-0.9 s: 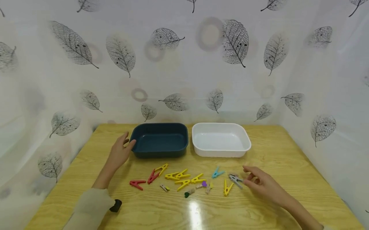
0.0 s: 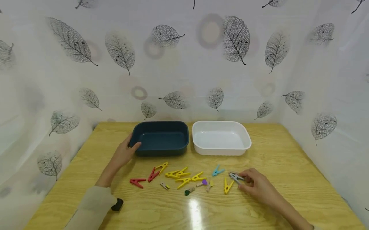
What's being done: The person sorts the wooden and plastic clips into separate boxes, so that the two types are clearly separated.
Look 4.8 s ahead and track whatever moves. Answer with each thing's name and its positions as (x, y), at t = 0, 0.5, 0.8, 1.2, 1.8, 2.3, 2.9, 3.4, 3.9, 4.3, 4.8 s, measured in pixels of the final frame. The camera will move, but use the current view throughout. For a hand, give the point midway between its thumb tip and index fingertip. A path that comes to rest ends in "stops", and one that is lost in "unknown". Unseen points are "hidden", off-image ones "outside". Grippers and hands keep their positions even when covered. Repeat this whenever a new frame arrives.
gray plastic clothespin: (235, 178) (235, 177) (237, 179) (241, 175) (229, 156) (212, 143) (194, 133) (182, 127) (175, 125) (174, 124) (174, 139)
right hand: (238, 183) (238, 182) (239, 181) (242, 178) (231, 160) (215, 146) (195, 136) (184, 129) (176, 127) stops

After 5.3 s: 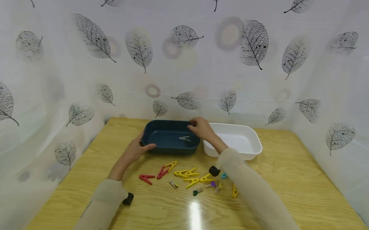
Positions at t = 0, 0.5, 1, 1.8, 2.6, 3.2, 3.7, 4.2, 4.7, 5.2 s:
right hand: (188, 124) (193, 124) (201, 130) (220, 143) (236, 159) (241, 180) (238, 186) (234, 192) (234, 194) (235, 192)

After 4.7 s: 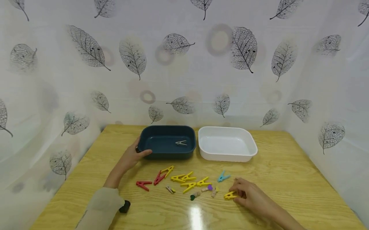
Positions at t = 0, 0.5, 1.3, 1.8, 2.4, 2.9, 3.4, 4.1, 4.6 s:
yellow plastic clothespin: (231, 195) (232, 192) (225, 170) (218, 158) (206, 148) (197, 144) (184, 140) (170, 137) (167, 136)
right hand: (230, 197) (232, 194) (223, 175) (217, 162) (206, 152) (197, 147) (183, 143) (169, 139) (165, 138)

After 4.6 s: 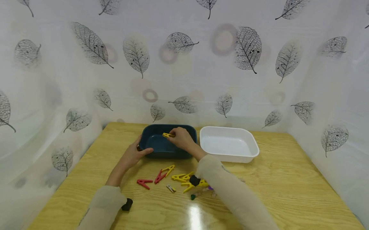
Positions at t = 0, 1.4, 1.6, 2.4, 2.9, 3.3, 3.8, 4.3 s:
yellow plastic clothespin: (168, 135) (168, 143) stops
right hand: (167, 137) (175, 137) (180, 138) (206, 152) (220, 158) (225, 164) (230, 168) (227, 172)

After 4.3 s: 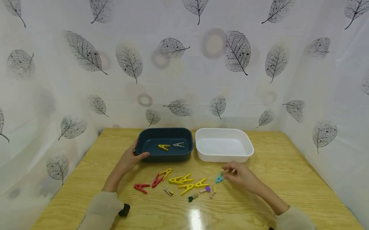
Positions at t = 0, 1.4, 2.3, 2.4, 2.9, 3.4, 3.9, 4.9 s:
light blue plastic clothespin: (220, 178) (218, 178) (219, 170) (219, 169) (216, 166) (215, 165) (213, 160) (200, 146)
right hand: (223, 173) (220, 179) (222, 172) (221, 172) (219, 170) (219, 168) (216, 163) (203, 149)

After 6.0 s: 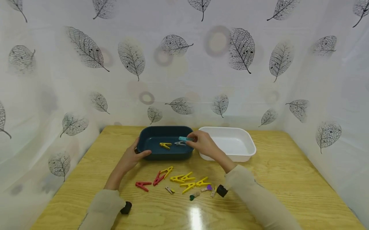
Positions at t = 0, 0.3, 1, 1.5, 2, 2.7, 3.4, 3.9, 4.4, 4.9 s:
light blue plastic clothespin: (184, 139) (180, 138) (175, 139) (175, 149) stops
right hand: (186, 141) (181, 140) (176, 141) (175, 140) (177, 139) (183, 141) (192, 146) (199, 152) (202, 158) (205, 166)

